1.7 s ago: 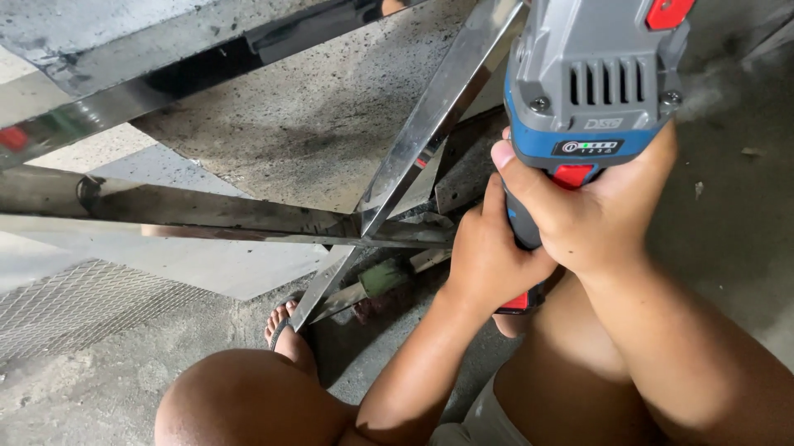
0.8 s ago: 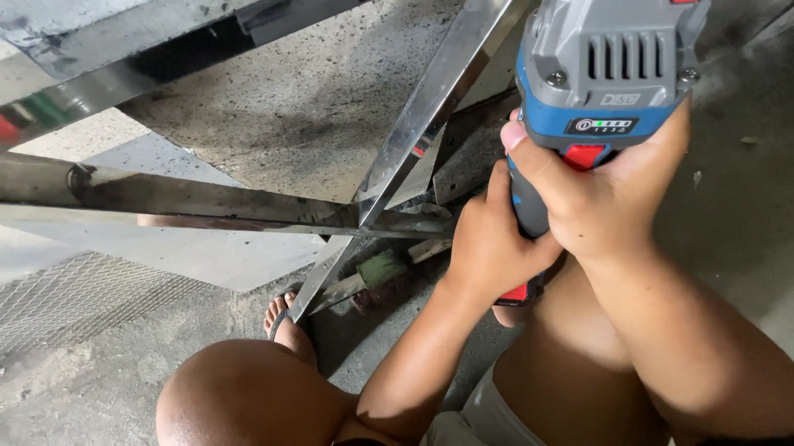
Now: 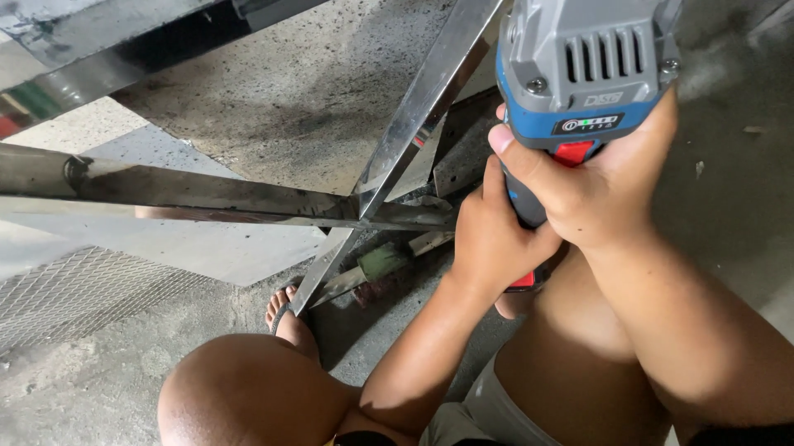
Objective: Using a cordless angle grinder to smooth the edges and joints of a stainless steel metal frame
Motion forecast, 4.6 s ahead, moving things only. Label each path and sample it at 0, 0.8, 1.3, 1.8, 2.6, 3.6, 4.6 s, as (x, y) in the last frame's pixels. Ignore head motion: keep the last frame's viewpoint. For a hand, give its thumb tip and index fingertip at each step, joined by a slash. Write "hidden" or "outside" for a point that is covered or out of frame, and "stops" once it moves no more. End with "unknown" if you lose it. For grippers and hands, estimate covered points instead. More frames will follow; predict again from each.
blue and gray cordless angle grinder: (577, 121) (561, 124) (561, 122) (551, 124) (571, 120) (583, 121) (578, 124)
left hand: (559, 212)/(509, 153) (555, 213)/(502, 150) (546, 212)/(495, 156) (544, 218)/(492, 147) (553, 214)/(504, 167) (561, 209)/(506, 159) (563, 213)/(513, 153)
right hand: (509, 139)/(587, 64) (499, 142)/(574, 69) (494, 141)/(570, 64) (483, 142)/(561, 64) (504, 140)/(582, 62) (519, 141)/(601, 64) (514, 146)/(597, 63)

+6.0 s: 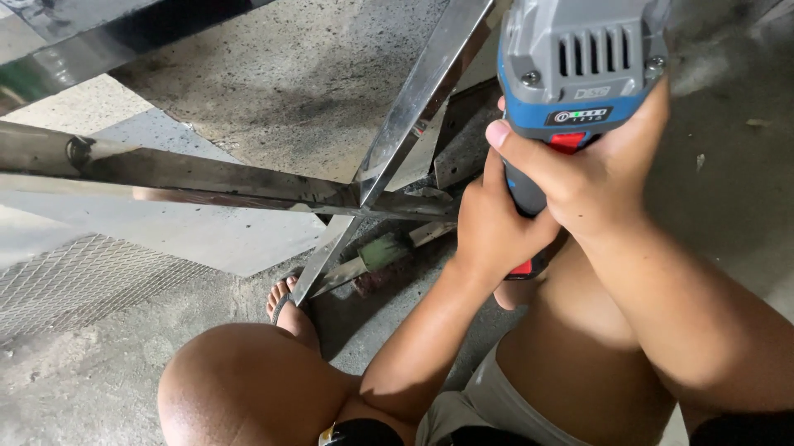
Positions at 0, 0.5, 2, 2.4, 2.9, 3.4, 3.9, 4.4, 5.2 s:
blue and gray cordless angle grinder: (572, 113) (599, 101) (597, 104) (604, 100) (611, 100) (615, 101) (595, 107) (602, 103) (622, 112)
left hand: (559, 200)/(513, 137) (561, 199)/(508, 147) (569, 201)/(515, 142) (573, 198)/(524, 147) (565, 197)/(515, 145) (566, 204)/(521, 147) (563, 203)/(520, 146) (568, 205)/(522, 146) (577, 208)/(535, 150)
right hand: (510, 135)/(593, 47) (532, 123)/(610, 42) (530, 122)/(617, 42) (535, 113)/(638, 31) (533, 120)/(652, 18) (551, 110)/outside (534, 114)/outside (540, 106)/outside (552, 108)/(767, 2)

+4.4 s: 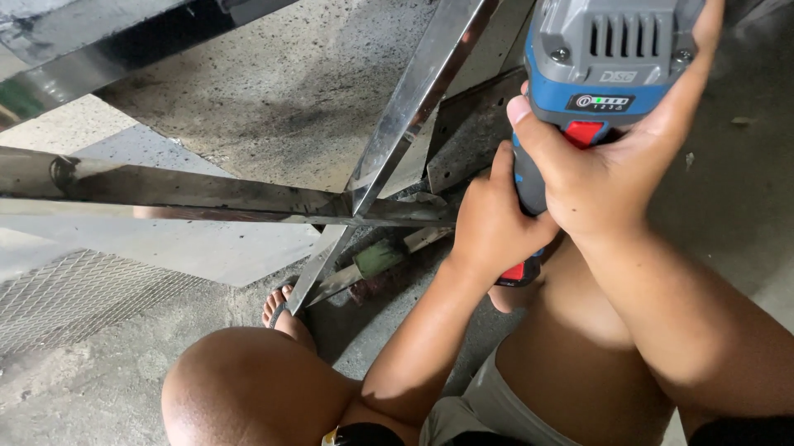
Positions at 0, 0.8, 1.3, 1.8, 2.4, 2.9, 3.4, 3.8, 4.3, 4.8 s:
blue and gray cordless angle grinder: (591, 104) (610, 113) (596, 107) (580, 111) (592, 103) (581, 108) (584, 105) (600, 111) (590, 105) (579, 108)
right hand: (529, 108)/outside (541, 110)/(746, 5) (541, 106)/outside (524, 113)/outside (537, 101)/outside (521, 113)/outside (529, 107)/outside (540, 106)/(733, 6) (535, 105)/outside (521, 109)/outside

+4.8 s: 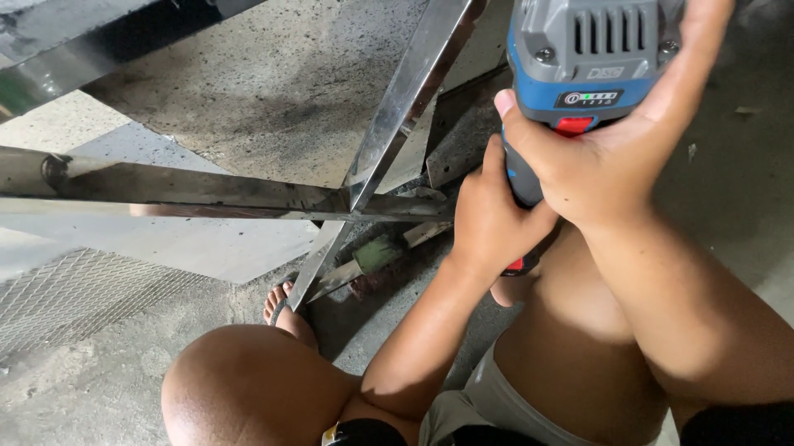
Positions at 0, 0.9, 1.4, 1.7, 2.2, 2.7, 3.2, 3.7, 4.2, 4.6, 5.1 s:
blue and gray cordless angle grinder: (578, 99) (589, 92) (583, 93) (576, 98) (627, 90) (659, 68) outside (709, 30) (701, 23) (679, 16) (652, 9)
left hand: (559, 192)/(509, 143) (563, 193)/(517, 139) (562, 191)/(513, 142) (558, 190)/(516, 140) (579, 202)/(528, 142) (593, 184)/(542, 116) (683, 179)/(658, 80) (681, 165)/(628, 75) (711, 178)/(643, 73) (703, 196)/(630, 85) (724, 196)/(620, 58)
right hand: (520, 101)/outside (531, 91)/outside (526, 91)/outside (518, 98)/outside (552, 80)/outside (606, 91)/outside outside outside outside outside outside

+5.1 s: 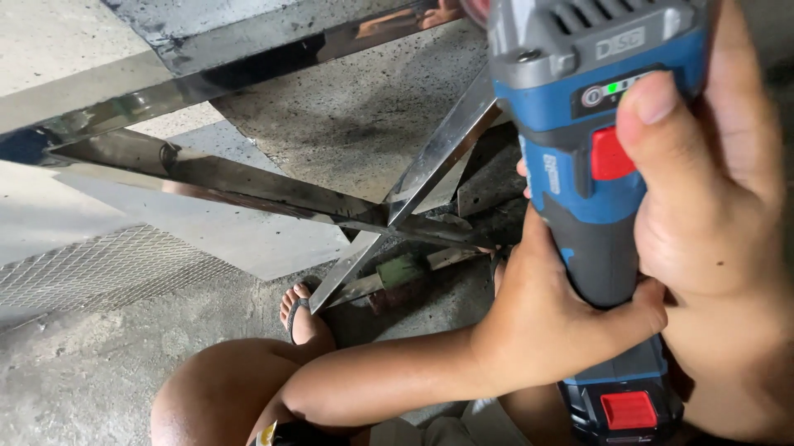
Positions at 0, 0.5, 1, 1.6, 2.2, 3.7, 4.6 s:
blue and gray cordless angle grinder: (598, 149) (682, 134) (631, 153) (597, 167) (609, 164) (605, 172) (602, 173)
left hand: (647, 294)/(584, 170) (676, 285)/(622, 185) (627, 273)/(586, 177) (599, 254)/(574, 175) (592, 253)/(571, 173) (592, 256)/(574, 181) (595, 254)/(576, 178)
right hand: (637, 105)/outside (788, 79)/(756, 15) (694, 128)/(735, 19) (635, 156)/(696, 50) (653, 147)/(706, 74) (643, 160)/(665, 86) (643, 164)/(672, 84)

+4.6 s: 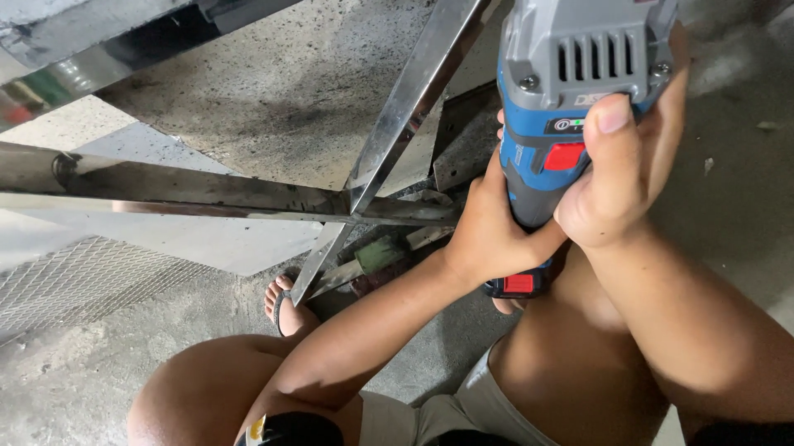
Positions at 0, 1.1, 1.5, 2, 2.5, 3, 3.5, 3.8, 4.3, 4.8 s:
blue and gray cordless angle grinder: (563, 129) (560, 133) (576, 125) (577, 126) (574, 129) (581, 123) (574, 123) (570, 123) (550, 136) (565, 123)
right hand: (605, 112)/(633, 7) (595, 119)/(619, 7) (620, 107)/(633, 9) (616, 110)/(632, 19) (614, 113)/(633, 13) (628, 102)/(647, 6) (622, 103)/(631, 13) (613, 108)/(631, 14) (586, 125)/(609, 21) (613, 104)/(625, 21)

